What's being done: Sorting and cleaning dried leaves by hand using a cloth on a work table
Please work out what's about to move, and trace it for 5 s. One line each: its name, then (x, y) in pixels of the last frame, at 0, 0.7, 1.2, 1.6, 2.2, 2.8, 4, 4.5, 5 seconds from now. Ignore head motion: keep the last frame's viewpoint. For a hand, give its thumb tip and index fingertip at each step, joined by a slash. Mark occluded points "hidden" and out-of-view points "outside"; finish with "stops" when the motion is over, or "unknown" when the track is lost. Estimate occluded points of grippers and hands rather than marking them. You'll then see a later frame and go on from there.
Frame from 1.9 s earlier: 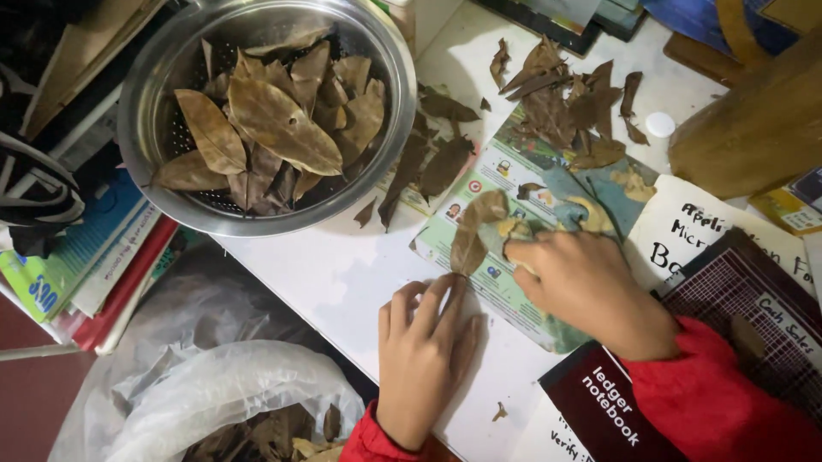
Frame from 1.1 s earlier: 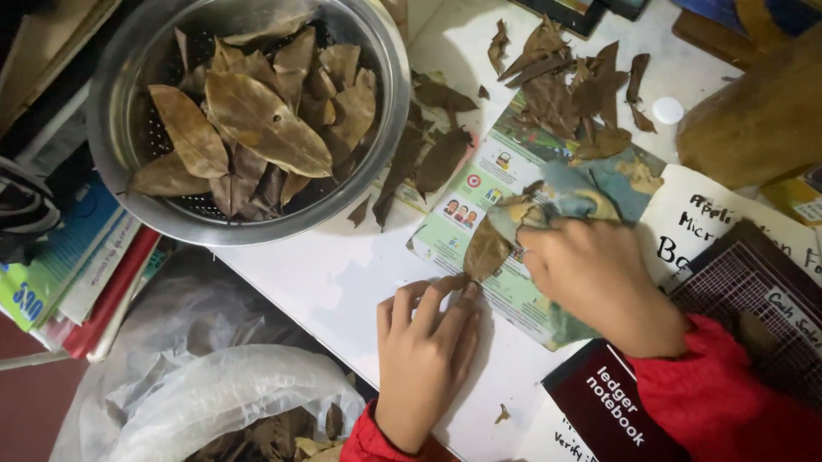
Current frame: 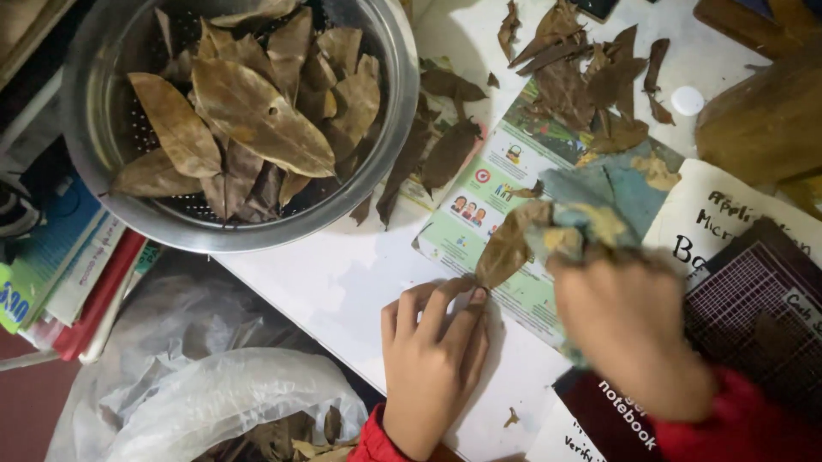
blue-green and yellow cloth: (593, 216) (588, 211) (592, 215) (591, 202) (602, 209) (580, 233) (591, 208) (589, 219) (572, 242)
olive-tan dried leaf: (509, 245) (488, 251) (484, 254) (488, 260) (490, 273) (468, 241) (481, 263) (470, 250) (479, 241)
left hand: (483, 313)/(479, 295) (484, 325)/(470, 328) (486, 317)/(471, 329) (486, 321)/(470, 333) (455, 326)/(468, 319) (472, 339)/(466, 328) (458, 346)/(452, 305) (463, 336)/(458, 317) (460, 338)/(455, 314)
right hand: (578, 283)/(574, 294) (548, 265)/(545, 283) (540, 251)/(537, 268) (545, 245)/(538, 254) (550, 247)/(538, 231) (510, 301)/(503, 302) (533, 255)/(533, 257) (524, 261)/(532, 284) (512, 320)/(518, 330)

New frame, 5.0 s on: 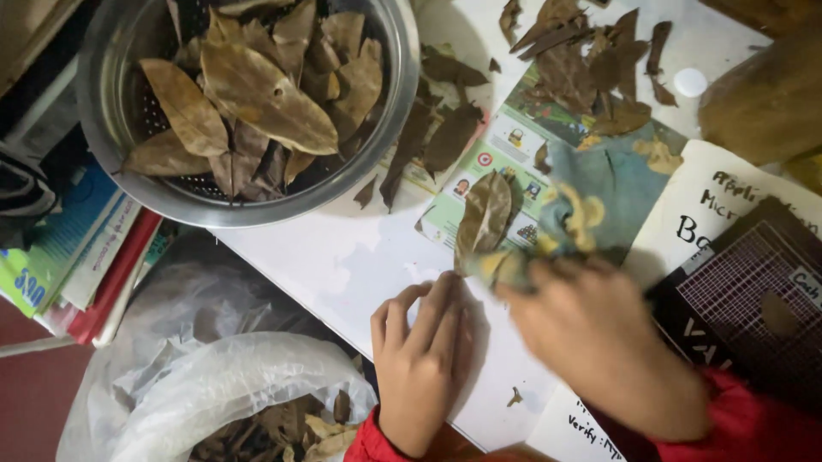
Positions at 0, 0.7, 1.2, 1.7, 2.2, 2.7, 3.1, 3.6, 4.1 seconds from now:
blue-green and yellow cloth: (575, 218) (571, 216) (595, 186) (593, 179) (597, 188) (604, 187) (602, 189) (592, 178) (583, 199)
olive-tan dried leaf: (483, 219) (481, 213) (486, 233) (476, 241) (238, 70) (277, 82) stops
broad brown dried leaf: hidden hidden hidden hidden hidden (570, 68) (555, 117) (478, 223) (483, 213)
left hand: (463, 312)/(459, 289) (464, 305)/(456, 300) (470, 295)/(458, 305) (445, 319)/(453, 308) (265, 169)/(246, 169) (582, 91)/(587, 78) (506, 119)/(506, 106) (474, 272)/(465, 235) (470, 287)/(461, 254)
right hand: (516, 297)/(522, 307) (497, 296)/(492, 295) (534, 219)/(530, 211) (531, 220)/(532, 222) (522, 221)/(522, 212) (527, 246)/(533, 234) (520, 232)/(529, 227) (535, 208)/(537, 194) (519, 242)/(537, 270)

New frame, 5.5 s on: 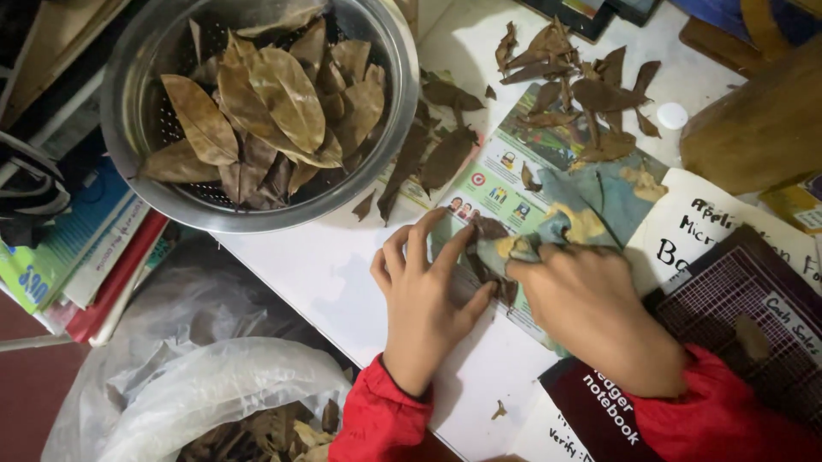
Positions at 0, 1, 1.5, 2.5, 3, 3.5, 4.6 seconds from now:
blue-green and yellow cloth: (581, 218) (575, 206) (579, 203) (577, 207) (576, 237) (573, 194) (576, 196)
left hand: (492, 289)/(472, 228) (477, 283)/(475, 264) (478, 283)/(476, 262) (493, 304)/(469, 247) (487, 311)/(473, 249) (494, 308)/(492, 269) (477, 318)/(475, 311)
right hand: (541, 283)/(526, 285) (528, 244)/(526, 264) (524, 240)/(507, 231) (543, 270)/(526, 259) (561, 319)/(548, 315) (552, 240)/(546, 251) (557, 235)/(566, 244)

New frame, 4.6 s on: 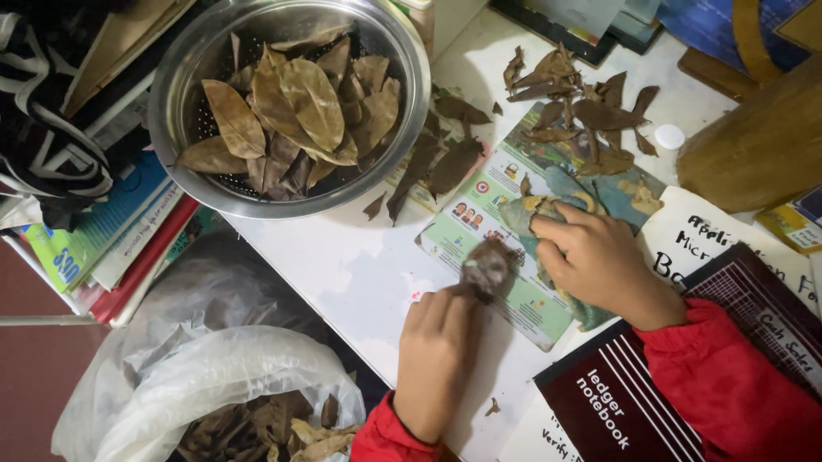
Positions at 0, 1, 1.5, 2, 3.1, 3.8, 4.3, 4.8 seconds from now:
blue-green and yellow cloth: (572, 205) (564, 216) (568, 223) (573, 216) (567, 216) (576, 221) (575, 202) (580, 215)
broad brown dried leaf: (489, 268) (491, 267) (490, 250) (490, 250) (487, 259) (504, 240) (503, 251) (494, 248)
left hand: (474, 310)/(472, 304) (476, 321)/(471, 286) (468, 321)/(465, 303) (480, 329)/(470, 305) (467, 317)/(470, 304) (464, 308)/(470, 305) (478, 330)/(476, 309) (465, 329)/(470, 308)
right hand: (553, 241)/(561, 249) (537, 255)/(538, 256) (523, 275)/(514, 277) (534, 270)/(546, 275) (527, 263)/(523, 263) (498, 288)/(504, 291) (571, 233)/(579, 251) (540, 260)/(546, 272)

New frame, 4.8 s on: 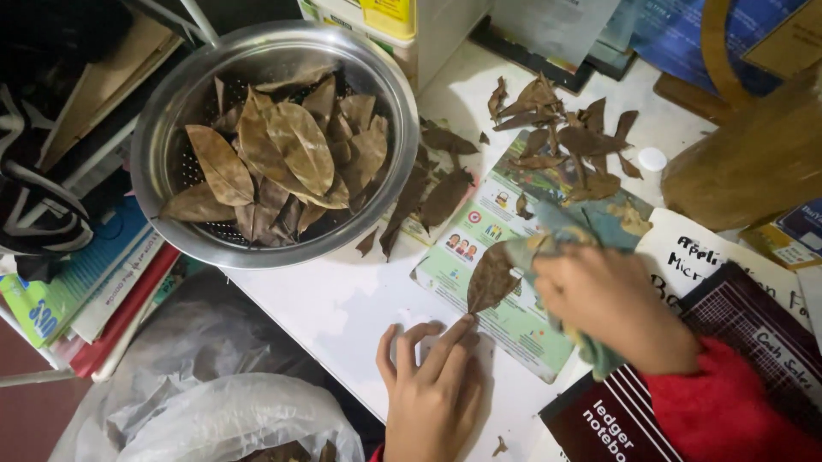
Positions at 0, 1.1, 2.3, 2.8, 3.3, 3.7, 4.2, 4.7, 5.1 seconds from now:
blue-green and yellow cloth: (575, 237) (571, 255) (591, 231) (595, 230) (596, 234) (588, 233) (584, 234) (579, 254) (576, 252)
broad brown dried leaf: (492, 276) (508, 271) (269, 224) (278, 191) stops
small dark brown dried leaf: (444, 198) (444, 198) (444, 198) (455, 188) (463, 192) (478, 289) (468, 301) (486, 284) (475, 309)
left hand: (469, 364)/(472, 341) (469, 361)/(470, 348) (282, 251)/(278, 266) (463, 213)/(462, 188) (472, 211)/(462, 190) (480, 303)/(475, 284) (454, 328)/(456, 297) (495, 351)/(472, 314) (468, 374)/(461, 342)
right hand: (539, 284)/(546, 295) (521, 322)/(512, 316) (551, 268)/(540, 262) (545, 276)/(530, 257) (546, 278)/(531, 260) (545, 276)/(527, 254) (552, 270)/(540, 258) (509, 305)/(501, 307) (526, 293)/(522, 297)

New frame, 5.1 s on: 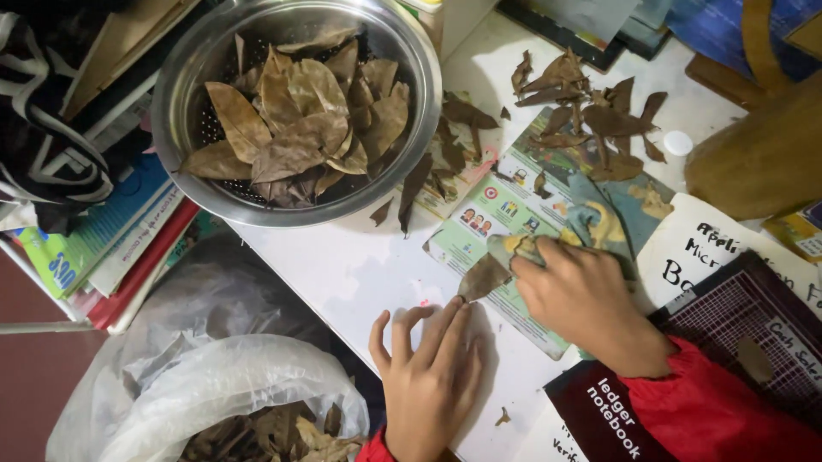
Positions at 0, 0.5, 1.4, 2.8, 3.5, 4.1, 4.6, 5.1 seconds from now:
blue-green and yellow cloth: (588, 228) (585, 228) (589, 225) (590, 223) (580, 224) (583, 232) (579, 239) (573, 239)
small dark brown dried leaf: (484, 276) (482, 257) (487, 255) (487, 254) (486, 252) stops
left hand: (473, 338)/(469, 307) (478, 339)/(471, 321) (497, 339)/(476, 305) (493, 335)/(474, 303) (485, 336)/(473, 313) stops
right hand: (535, 267)/(531, 271) (527, 275)/(529, 286) (529, 266)/(519, 256) (535, 265)/(528, 260) (522, 269)/(517, 275) (499, 302)/(499, 296) (516, 311)/(511, 316) (513, 313)/(508, 305)

